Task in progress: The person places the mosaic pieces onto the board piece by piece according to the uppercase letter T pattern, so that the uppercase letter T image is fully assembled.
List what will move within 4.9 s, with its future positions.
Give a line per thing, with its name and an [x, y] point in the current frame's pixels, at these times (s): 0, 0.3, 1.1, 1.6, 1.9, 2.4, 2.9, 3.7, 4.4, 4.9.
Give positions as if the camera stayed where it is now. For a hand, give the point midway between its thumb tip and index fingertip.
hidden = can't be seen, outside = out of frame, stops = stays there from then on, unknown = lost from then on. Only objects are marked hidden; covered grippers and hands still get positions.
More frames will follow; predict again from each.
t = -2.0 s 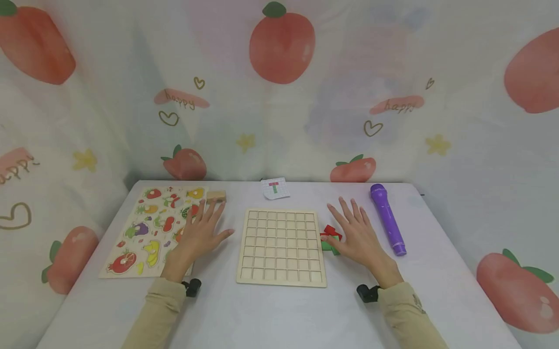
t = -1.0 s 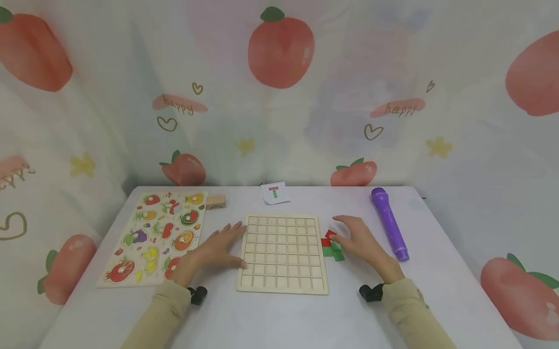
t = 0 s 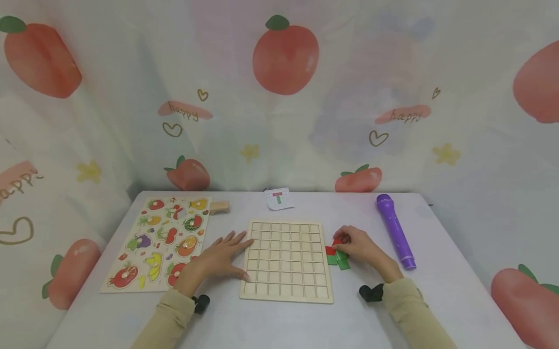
red square mosaic tile: [337, 241] [341, 238] [301, 232] [284, 232] [276, 232] stops
right hand: [343, 242] [344, 240] [313, 229] [296, 230] [288, 231] [283, 232] [287, 233] [326, 240] [337, 249] [337, 251]

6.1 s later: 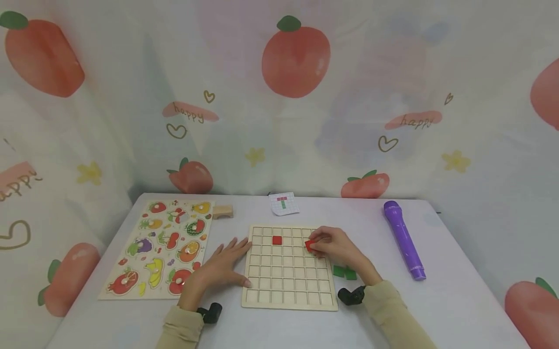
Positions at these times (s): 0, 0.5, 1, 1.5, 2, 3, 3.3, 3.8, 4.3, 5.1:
red square mosaic tile: [311, 245] [297, 241] [289, 240] stops
right hand: [320, 242] [308, 239] [301, 237] [298, 238] [299, 239] [329, 235] [340, 234] [360, 241] [366, 256] [361, 259]

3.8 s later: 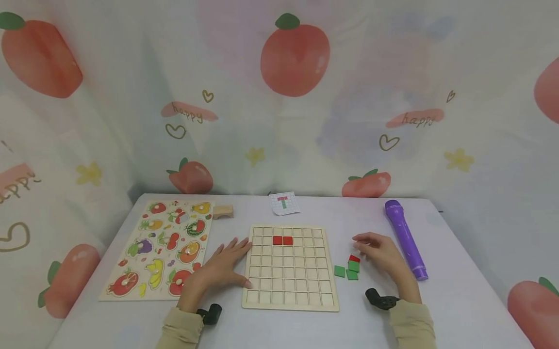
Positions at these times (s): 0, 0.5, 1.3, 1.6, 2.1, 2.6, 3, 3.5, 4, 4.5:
red square mosaic tile: [355, 259] [355, 259] [353, 258] [351, 257] [350, 257] [348, 257] [348, 257] [347, 256] [342, 245] [334, 239]
right hand: [362, 241] [367, 256] [362, 259] [362, 260] [362, 260] [361, 259] [360, 258] [357, 255] [353, 241] [346, 235]

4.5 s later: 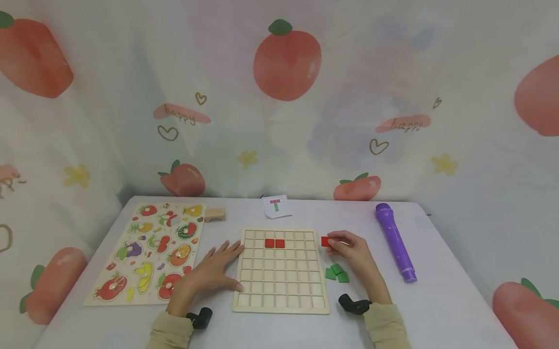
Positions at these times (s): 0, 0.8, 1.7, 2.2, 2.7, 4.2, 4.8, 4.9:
red square mosaic tile: [326, 241] [301, 240] [290, 243] stops
right hand: [338, 238] [313, 238] [301, 240] [301, 242] [304, 243] [343, 268] stops

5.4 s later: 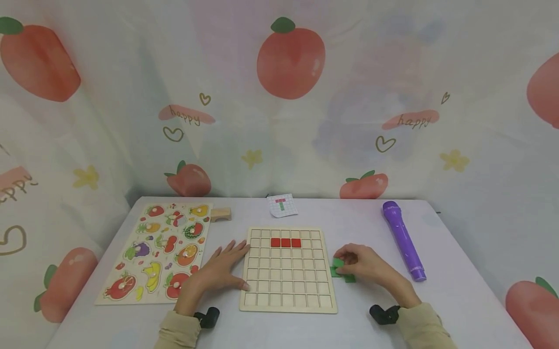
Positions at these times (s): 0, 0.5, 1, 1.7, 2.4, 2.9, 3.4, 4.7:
green square mosaic tile: [338, 264] [326, 258] [314, 254] [299, 252] [288, 252] stops
right hand: [345, 265] [333, 260] [321, 254] [308, 253] [298, 252] [297, 252] [302, 251] [342, 270]

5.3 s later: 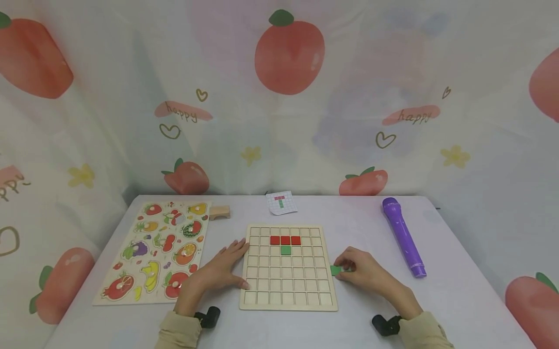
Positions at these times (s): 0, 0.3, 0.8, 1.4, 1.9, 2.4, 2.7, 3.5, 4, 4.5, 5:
green square mosaic tile: [336, 269] [336, 269] [333, 264] [317, 259] [304, 258] [290, 259] stops
right hand: [344, 271] [345, 269] [342, 264] [326, 260] [313, 258] [300, 260] [297, 260] [297, 259] [314, 258] [336, 258] [354, 267]

